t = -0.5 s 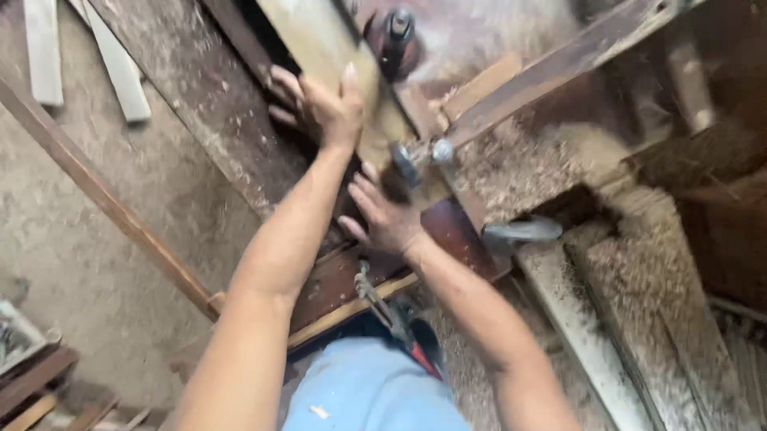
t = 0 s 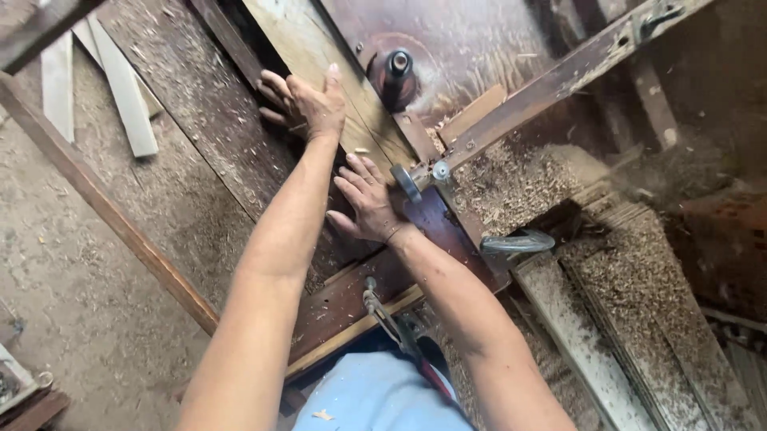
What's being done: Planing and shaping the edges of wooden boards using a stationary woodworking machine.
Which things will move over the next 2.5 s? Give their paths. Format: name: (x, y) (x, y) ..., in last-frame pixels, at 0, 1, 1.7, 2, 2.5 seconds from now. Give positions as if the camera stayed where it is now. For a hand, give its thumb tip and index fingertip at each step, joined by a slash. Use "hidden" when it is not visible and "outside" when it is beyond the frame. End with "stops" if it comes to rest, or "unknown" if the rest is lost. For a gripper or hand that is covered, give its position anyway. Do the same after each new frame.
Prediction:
long pale wooden board: (324, 60) (320, 51) outside (250, 22) (277, 256)
left hand: (337, 70)/(293, 82) (323, 28)/(278, 43) outside (278, 76)/(240, 85) (293, 351)/(313, 352)
right hand: (330, 214)/(337, 179) (310, 172)/(314, 130) (284, 113)/(283, 79) (293, 255)/(290, 231) outside

